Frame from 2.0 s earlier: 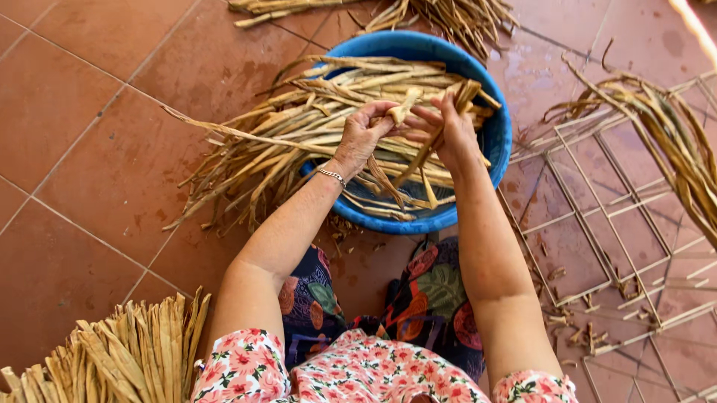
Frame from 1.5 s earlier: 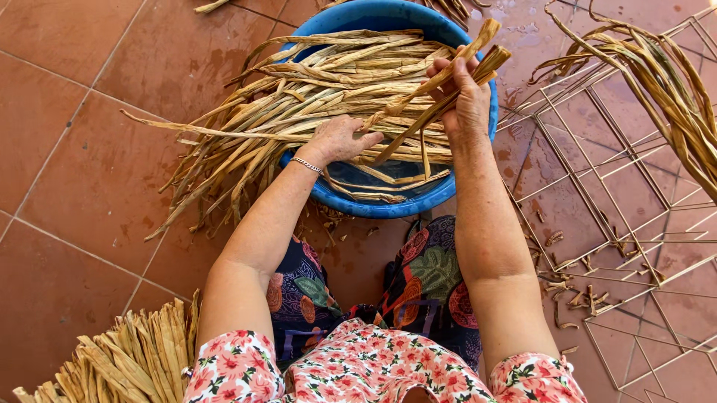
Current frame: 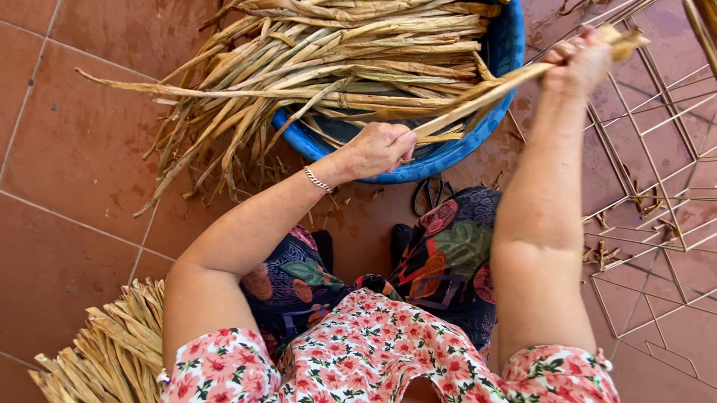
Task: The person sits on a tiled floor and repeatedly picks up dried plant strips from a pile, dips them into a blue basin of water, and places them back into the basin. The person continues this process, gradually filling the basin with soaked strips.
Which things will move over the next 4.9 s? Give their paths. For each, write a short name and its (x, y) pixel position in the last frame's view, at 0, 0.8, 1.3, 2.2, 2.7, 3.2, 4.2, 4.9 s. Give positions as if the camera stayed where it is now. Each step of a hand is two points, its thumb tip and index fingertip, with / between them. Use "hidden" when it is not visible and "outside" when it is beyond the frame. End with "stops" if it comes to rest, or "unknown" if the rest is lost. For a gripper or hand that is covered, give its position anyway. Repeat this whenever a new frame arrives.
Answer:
bunch of long dried plant strips: (487, 94) (509, 115) (528, 127) (499, 82) (503, 87) (517, 91) (446, 65) (492, 70)
left hand: (421, 132)/(409, 156) (391, 188)/(382, 201) (360, 200)/(350, 205) (351, 85)/(354, 89) (308, 179)/(301, 181) (394, 112)/(398, 109) (439, 29)/(441, 25) (476, 93)/(464, 100)
right hand: (606, 11)/(588, 13) (669, 53)/(646, 44) (687, 64)/(669, 67) (608, 10)/(598, 15) (639, 42)/(624, 64) (563, 20)/(554, 29) (448, 15)/(437, 12) outside/(542, 4)

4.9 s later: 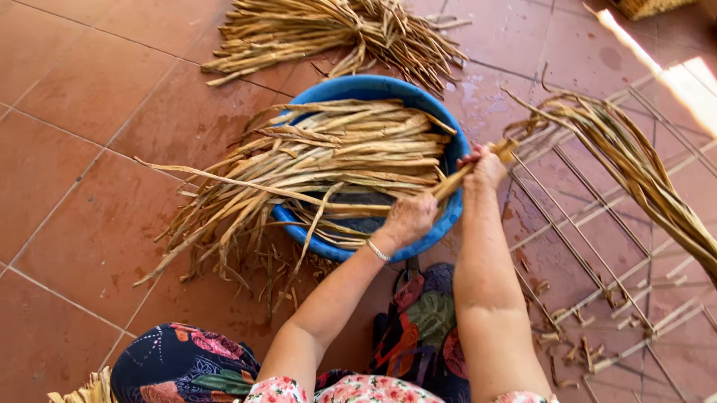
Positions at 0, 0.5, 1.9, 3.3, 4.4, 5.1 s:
bunch of long dried plant strips: (448, 186) (457, 205) (422, 189) (441, 195) (449, 195) (435, 208)
left hand: (435, 201)/(428, 207) (377, 246)/(375, 247) (406, 166)/(412, 169) (409, 221)/(400, 226) (378, 235)/(377, 211) (382, 194)/(382, 198)
right hand: (487, 138)/(479, 143) (558, 148)/(544, 150) (421, 142)/(411, 144) (506, 137)/(504, 143) (473, 151)/(474, 151) (440, 165)/(443, 169)

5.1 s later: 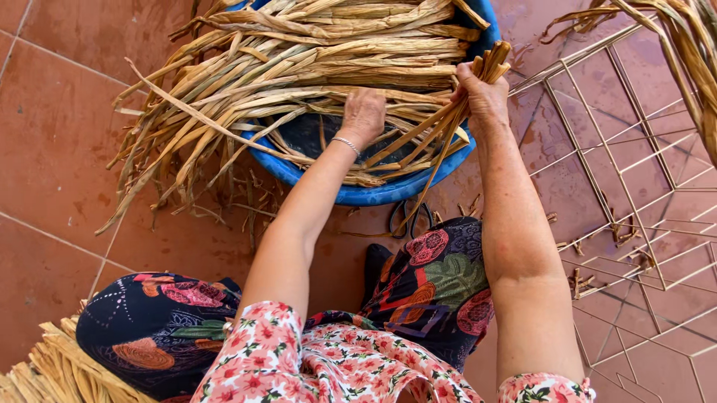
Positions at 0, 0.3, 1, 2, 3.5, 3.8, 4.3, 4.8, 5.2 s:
bunch of long dried plant strips: (446, 123) (442, 118) (417, 92) (494, 106) (441, 101) (392, 171) (408, 152) (414, 147) (431, 123)
left hand: (381, 101)/(381, 106) (376, 84)/(376, 83) (410, 58)/(405, 63) (342, 149)/(340, 143) (332, 111)/(338, 97) (328, 149)/(320, 136) (312, 137)/(315, 108) (421, 178)/(421, 171) (388, 121)/(392, 129)
right hand: (459, 64)/(463, 69) (447, 61)/(440, 68) (415, 35)/(407, 40) (612, 55)/(592, 56) unknown

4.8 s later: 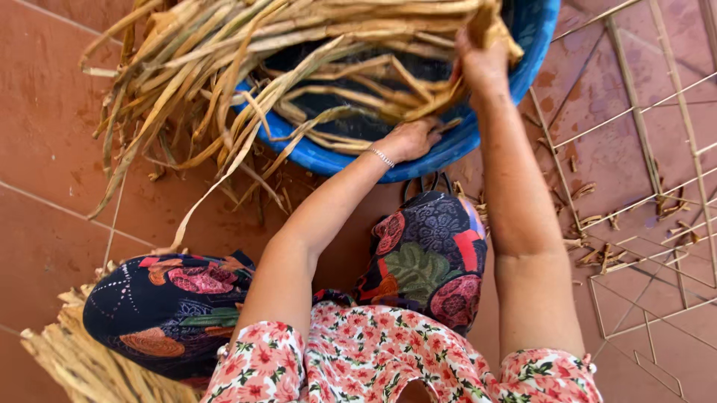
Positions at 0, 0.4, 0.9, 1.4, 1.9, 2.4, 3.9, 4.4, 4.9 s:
bunch of long dried plant strips: (431, 103) (454, 75) (410, 34) (427, 52) (391, 39) (441, 8) hidden (467, 61) (397, 59)
left hand: (438, 139)/(438, 130) (401, 75)/(406, 85) outside outside outside (427, 23)/(418, 39) (389, 138)/(387, 124) (380, 45)/(386, 51) outside
right hand: (457, 30)/(460, 35) (484, 4)/(486, 3) outside outside outside outside unknown

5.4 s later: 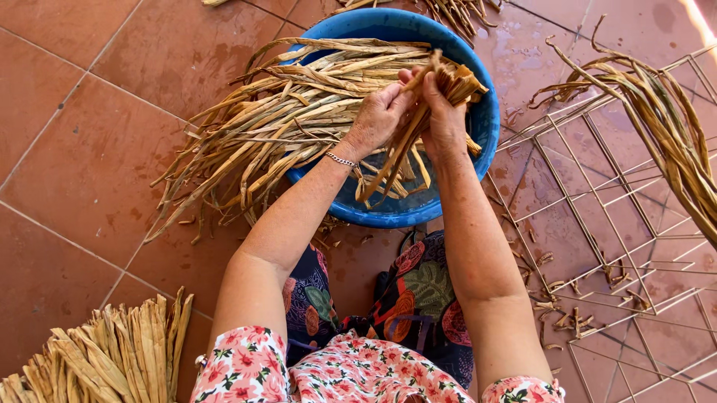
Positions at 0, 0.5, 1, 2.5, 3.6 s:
bunch of long dried plant strips: (408, 137) (408, 141) (439, 133) (455, 169) (480, 183)
left hand: (410, 90)/(417, 91) (419, 93)/(417, 115) (442, 127)/(433, 140) (408, 183)/(400, 200) (307, 183)/(306, 177)
right hand: (428, 78)/(420, 75) (429, 71)/(415, 74) (500, 68)/(495, 71) (566, 115)/(560, 116) (625, 151)/(622, 155)

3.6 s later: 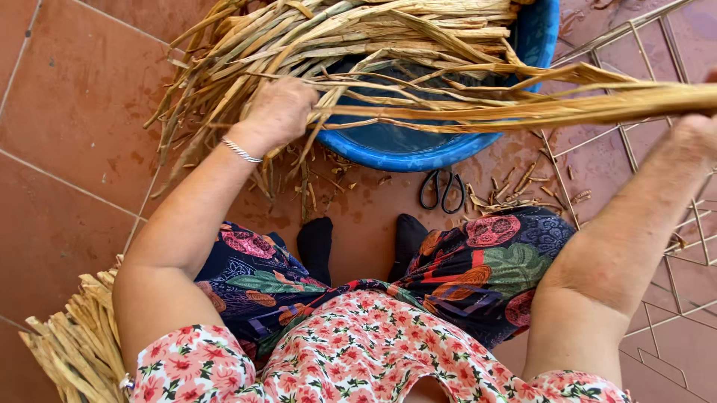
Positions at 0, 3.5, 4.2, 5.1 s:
bunch of long dried plant strips: (527, 110) hidden outside outside
single long pale plant strip: hidden (648, 71) (626, 120) (604, 109)
left hand: (316, 115)/(315, 108) (291, 100)/(283, 74) (272, 104)/(266, 79) (282, 107)/(276, 84)
right hand: outside outside outside (612, 125)/(629, 100)

